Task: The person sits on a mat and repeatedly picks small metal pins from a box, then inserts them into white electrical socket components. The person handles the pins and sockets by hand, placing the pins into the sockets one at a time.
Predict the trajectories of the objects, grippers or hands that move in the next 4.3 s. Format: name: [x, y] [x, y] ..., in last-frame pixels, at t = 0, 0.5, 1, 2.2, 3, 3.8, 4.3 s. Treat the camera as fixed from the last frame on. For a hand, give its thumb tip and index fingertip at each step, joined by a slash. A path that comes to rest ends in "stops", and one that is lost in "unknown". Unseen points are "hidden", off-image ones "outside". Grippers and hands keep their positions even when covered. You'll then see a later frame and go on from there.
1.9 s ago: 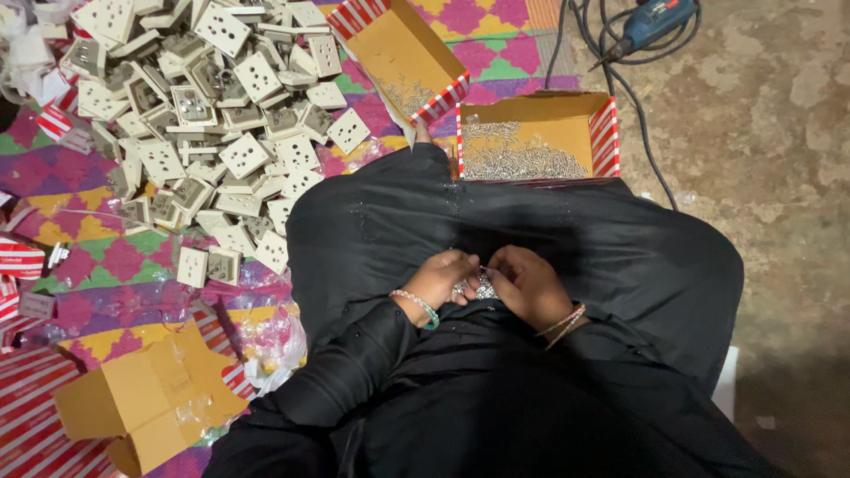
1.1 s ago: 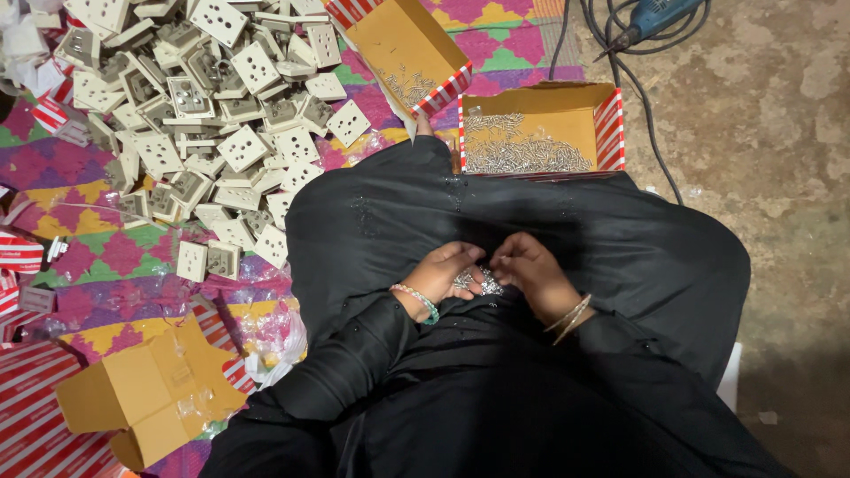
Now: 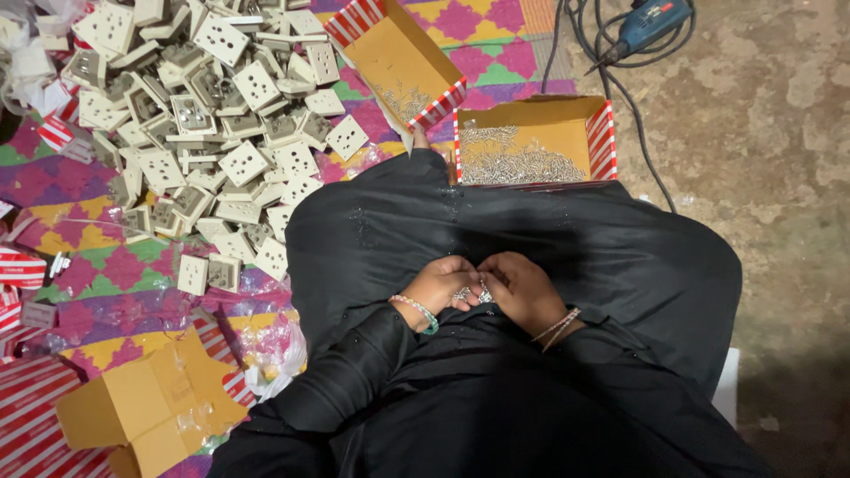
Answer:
right hand: [487, 276]/[483, 270] [485, 281]/[484, 276] [484, 282]/[485, 276] [489, 282]/[492, 277] [509, 274]/[503, 269] [481, 305]/[484, 299] [481, 287]/[480, 287]

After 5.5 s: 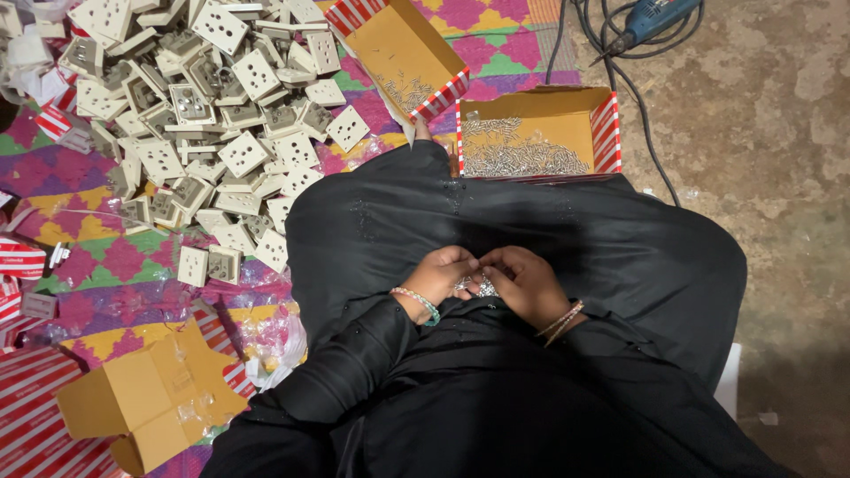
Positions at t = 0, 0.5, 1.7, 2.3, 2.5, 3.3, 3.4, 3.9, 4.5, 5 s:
right hand: [489, 271]/[484, 264] [485, 273]/[486, 269] [489, 271]/[493, 267] [491, 271]/[496, 268] [490, 271]/[495, 268] [506, 259]/[503, 251] [494, 264]/[490, 260] [481, 281]/[477, 271] [488, 276]/[485, 266] [489, 277]/[486, 271]

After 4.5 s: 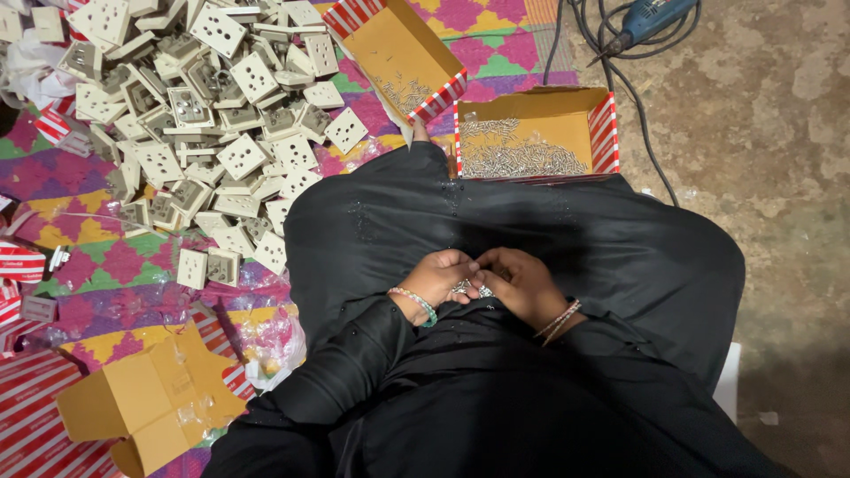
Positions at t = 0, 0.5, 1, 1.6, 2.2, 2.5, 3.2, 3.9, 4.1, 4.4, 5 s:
small bunch of silver screws with washers: hidden hidden hidden hidden [510, 269] [510, 268] hidden hidden [509, 232] hidden hidden
left hand: [475, 266]/[477, 272] [477, 273]/[479, 276] [473, 265]/[476, 271] [475, 264]/[477, 272] [473, 257]/[481, 269] [475, 256]/[481, 272] [474, 264]/[477, 276] [476, 266]/[475, 284] [484, 275]/[482, 289] [493, 286]/[490, 297] [495, 289]/[496, 293]
right hand: [484, 276]/[481, 266] [485, 278]/[482, 271] [486, 276]/[484, 272] [486, 277]/[487, 275] [495, 271]/[497, 267] [495, 267]/[497, 265] [488, 270]/[492, 266] [502, 263]/[498, 261] [518, 226]/[509, 211] [481, 118]/[471, 121] [460, 106]/[457, 92]

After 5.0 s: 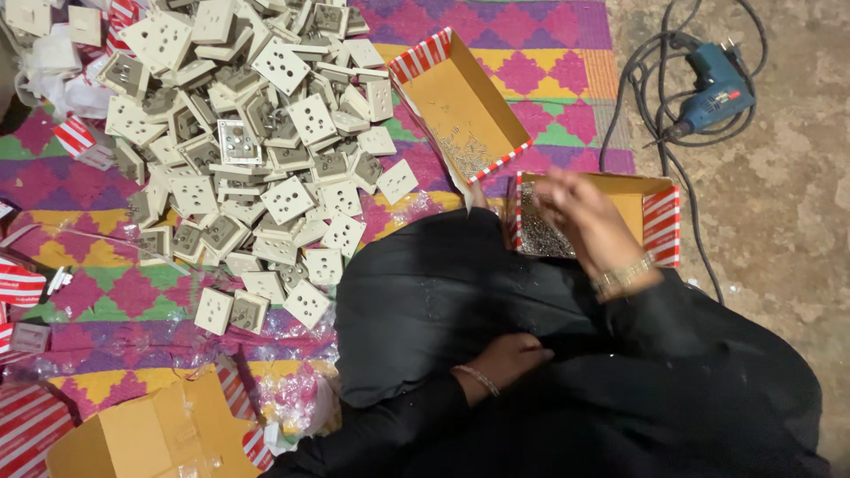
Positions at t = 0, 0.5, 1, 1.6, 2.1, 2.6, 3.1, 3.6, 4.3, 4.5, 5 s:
handful of small silver screws: hidden [512, 339] [513, 348] [514, 349] [513, 354] stops
left hand: [545, 355]/[542, 357] [513, 303]/[530, 320] [515, 308]/[530, 318] [520, 313]/[532, 323] [529, 333]/[536, 333] [533, 343]/[531, 343] [531, 340]/[530, 347] [532, 339]/[532, 349] [530, 339]/[530, 347] [526, 323]/[529, 341] [527, 327]/[532, 342]
right hand: [556, 189]/[544, 170] [570, 334]/[563, 319] [537, 353]/[542, 347] [538, 354]/[540, 345] [537, 347]/[539, 342] [539, 349]/[543, 340] [546, 347]/[548, 339] [546, 347]/[548, 340] [548, 348]/[550, 340] [548, 348]/[551, 341] [554, 341]/[556, 335]

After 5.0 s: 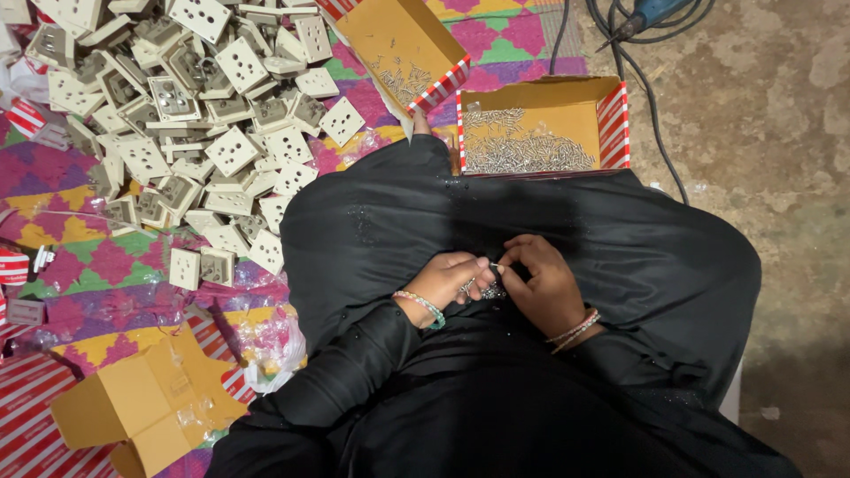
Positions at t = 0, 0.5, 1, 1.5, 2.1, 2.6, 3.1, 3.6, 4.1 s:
right hand: [504, 268]/[506, 262] [505, 269]/[508, 265] [507, 272]/[498, 263] [486, 284]/[489, 278] [495, 276]/[497, 272] [500, 274]/[500, 270] [499, 275]/[499, 271] [498, 274]/[501, 272] [504, 268]/[506, 266]

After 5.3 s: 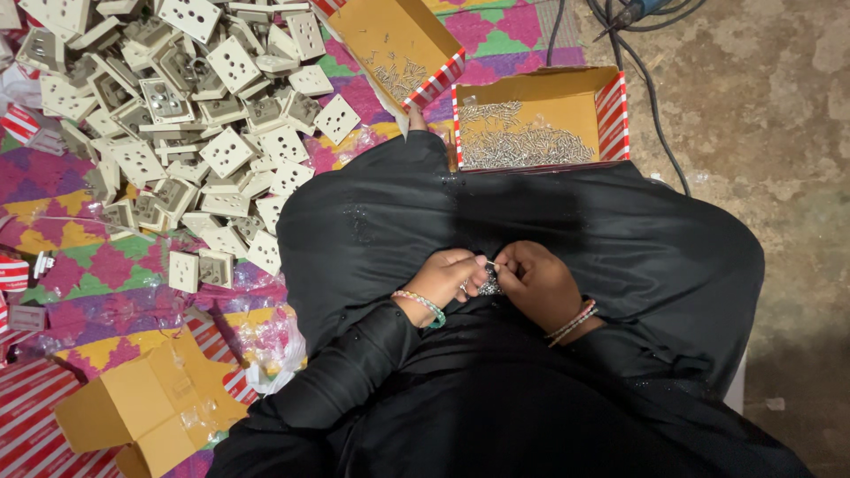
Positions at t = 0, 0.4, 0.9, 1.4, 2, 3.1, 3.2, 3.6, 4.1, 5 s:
left hand: [480, 258]/[483, 269] [470, 243]/[483, 251] [470, 243]/[490, 253] [484, 262]/[487, 269] [489, 274]/[486, 275] [484, 267]/[487, 274] [481, 261]/[483, 274] [478, 253]/[485, 273] [476, 257]/[485, 272] [484, 271]/[486, 275]
right hand: [501, 266]/[504, 263] [509, 266]/[502, 258] [482, 281]/[486, 275] [496, 265]/[500, 264] [492, 274]/[493, 270] [493, 273]/[495, 271] [492, 274]/[496, 273] [496, 270]/[502, 270] [502, 269]/[503, 267] [493, 280]/[499, 278]

